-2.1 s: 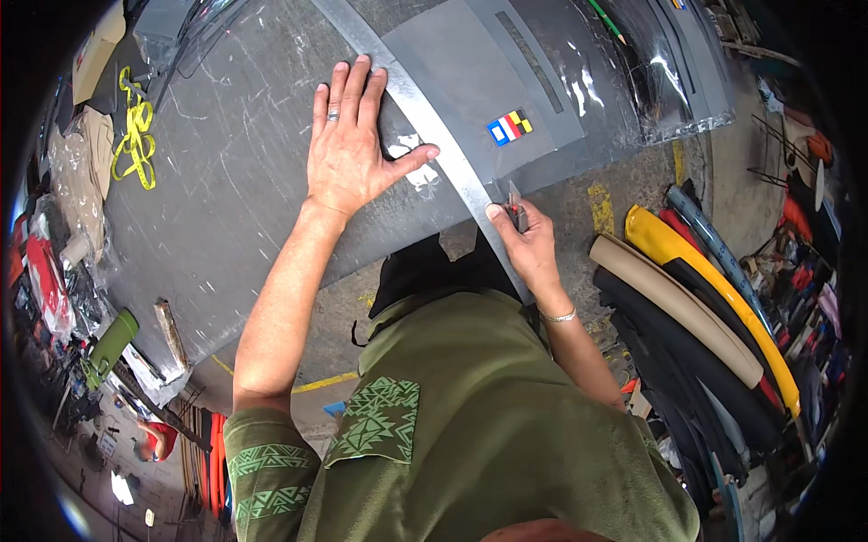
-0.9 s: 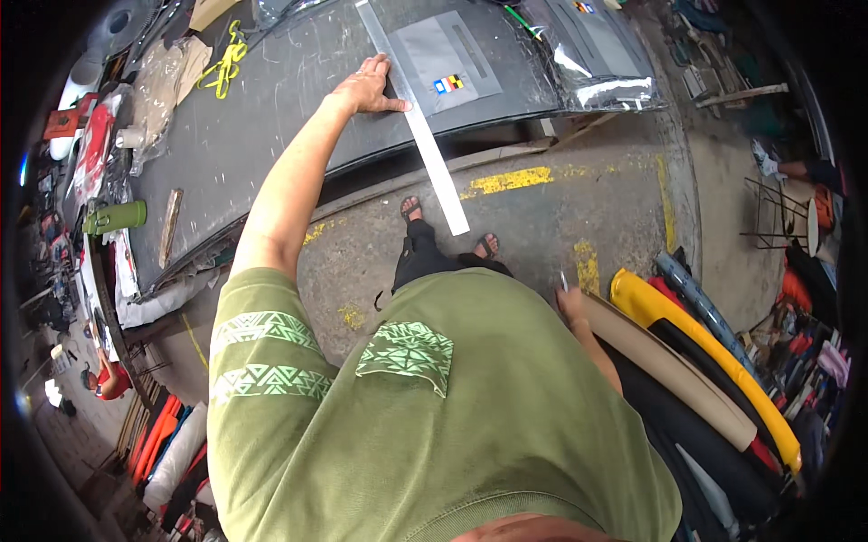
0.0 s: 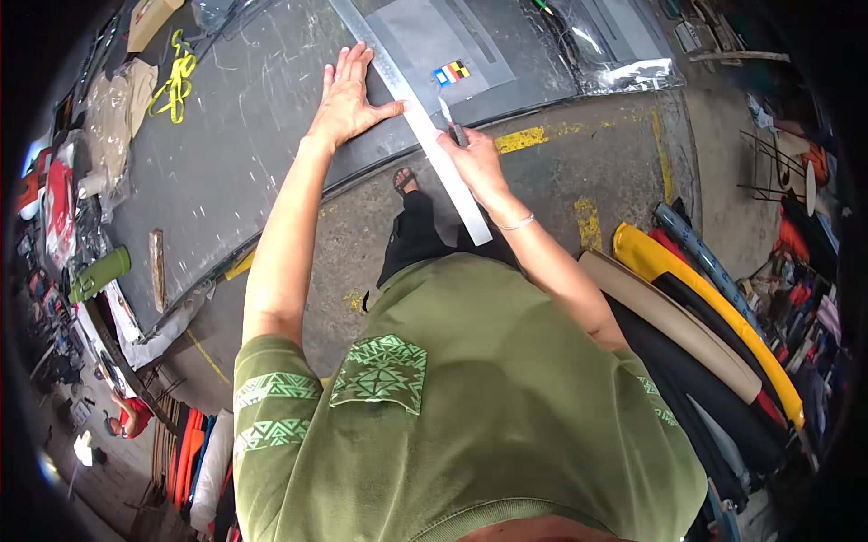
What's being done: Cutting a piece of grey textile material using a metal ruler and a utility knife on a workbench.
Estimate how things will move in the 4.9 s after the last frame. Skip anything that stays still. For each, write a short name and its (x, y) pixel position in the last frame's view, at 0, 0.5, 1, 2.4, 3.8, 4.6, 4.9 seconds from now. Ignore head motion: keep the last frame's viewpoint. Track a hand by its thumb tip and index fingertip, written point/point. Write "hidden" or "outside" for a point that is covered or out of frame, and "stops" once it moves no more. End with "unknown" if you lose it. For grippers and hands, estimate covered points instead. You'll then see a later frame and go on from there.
utility knife: (453, 126) (459, 133) (459, 136) (460, 132) (461, 137) (509, 151) (562, 234)
right hand: (441, 135)/(446, 143) (441, 137)/(446, 151) (443, 139)/(450, 148) (441, 136)/(446, 149) (445, 141)/(449, 146) (491, 147)/(492, 156) (550, 233)/(555, 245)

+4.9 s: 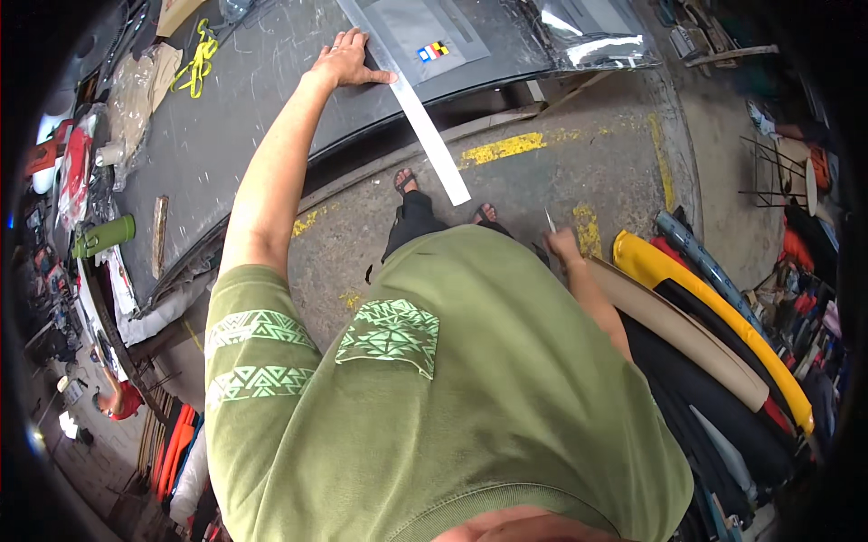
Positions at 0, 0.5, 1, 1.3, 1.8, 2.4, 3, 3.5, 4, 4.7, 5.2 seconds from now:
utility knife: (552, 226) (549, 220) (546, 211) (460, 114) (386, 43) (386, 43) (383, 39) (398, 62) (418, 93) (556, 75) (525, 27)
right hand: (540, 225)/(546, 237) (549, 271)/(552, 279) (546, 221)/(554, 206) (466, 129)/(465, 96) (396, 53)/(390, 30) (396, 54)/(389, 30) (394, 50)/(385, 29) (410, 78)/(403, 53) (430, 111)/(422, 81) (558, 80)/(562, 63) (522, 16)/(528, 6)

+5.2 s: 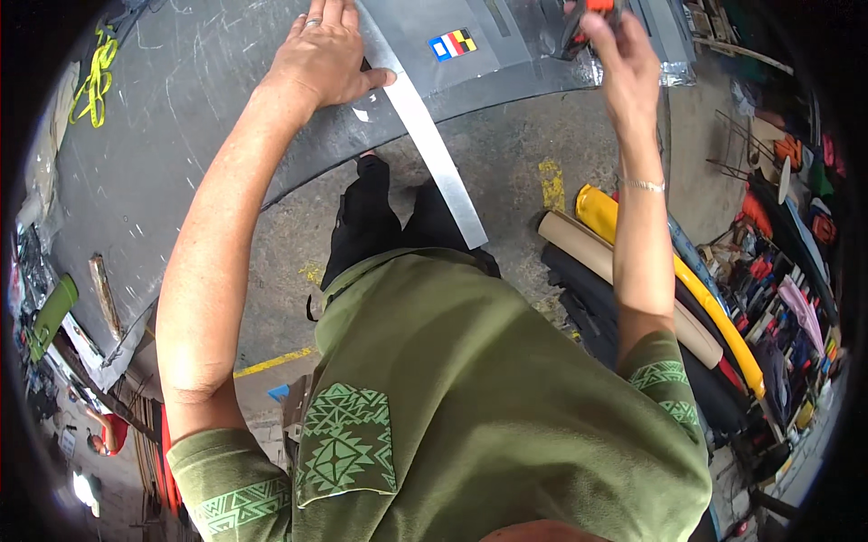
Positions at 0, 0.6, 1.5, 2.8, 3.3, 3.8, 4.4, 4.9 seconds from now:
long metal ruler: (399, 87) (383, 96) (380, 95) (385, 85) (382, 69) (368, 61) (455, 30) (487, 22)
utility knife: (583, 30) (380, 53) (375, 55) (359, 19) (417, 88) (459, 147) (577, 160) (572, 139)
grey textile panel with flag patch: (445, 27) (445, 27) (445, 27) (445, 27) (445, 27) (445, 27) (395, 19) (382, 48)
left hand: (378, 79)/outside (366, 87)/(342, 9) (340, 77)/(306, 15) (387, 75)/(342, 1) (391, 85)/(346, 12) (381, 83)/(340, 15) (358, 63)/(347, 25) (324, 125)/(296, 81)
right hand: (589, 18)/(591, 0) outside outside outside (629, 121)/(622, 104) (443, 172)/(470, 171) (564, 166)/(584, 167) (563, 147)/(577, 140)

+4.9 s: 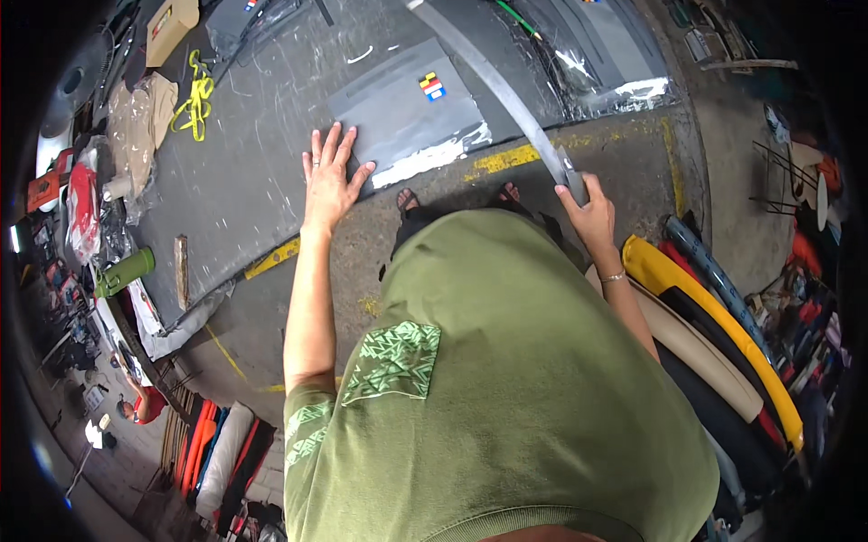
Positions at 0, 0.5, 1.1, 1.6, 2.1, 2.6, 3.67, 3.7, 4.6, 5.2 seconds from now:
long metal ruler: (496, 84) (512, 84) (454, 87) (429, 101) (418, 128) stops
utility knife: (574, 180) (578, 188) (534, 208) (504, 198) (485, 200) (481, 174) (467, 173) (466, 173) (475, 169) (476, 169)
grey textile panel with flag patch: (403, 111) (388, 97) (383, 108) (422, 91) (448, 86) stops
left hand: (374, 163)/(356, 129) (373, 151)/(349, 119) (373, 162)/(349, 126) (415, 147)/(384, 109) (403, 129)/(374, 92) (410, 118)/(383, 80) (403, 113)/(385, 79) (403, 113)/(384, 79) (409, 119)/(384, 80) (411, 121)/(384, 80)
right hand: (564, 187)/(581, 182) (568, 186)/(587, 191) (519, 201)/(532, 209) (488, 193)/(506, 207) (472, 202)/(487, 199) (464, 179)/(463, 183) (451, 171)/(460, 171) (451, 170)/(460, 174) stops

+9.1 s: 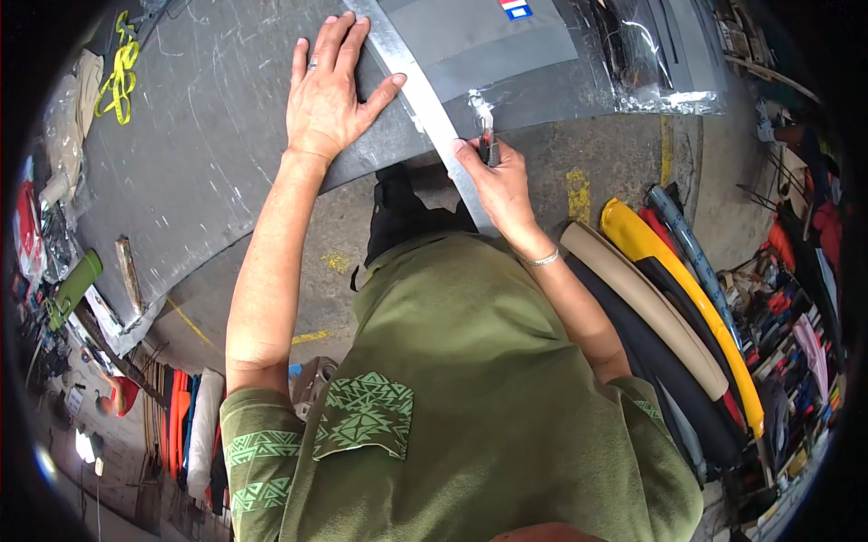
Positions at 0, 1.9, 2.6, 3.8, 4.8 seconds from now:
long metal ruler: (415, 85) (419, 91) (433, 104) hidden hidden
utility knife: (488, 145) (489, 143) (498, 152) (466, 123) (461, 119)
left hand: (409, 80)/(370, 21) (423, 86)/(392, 14) (461, 92)/(420, 5) unknown
right hand: (459, 145)/(464, 157) (462, 145)/(468, 154) (471, 151)/(482, 154) (478, 144)/(470, 102) (479, 147)/(467, 103)

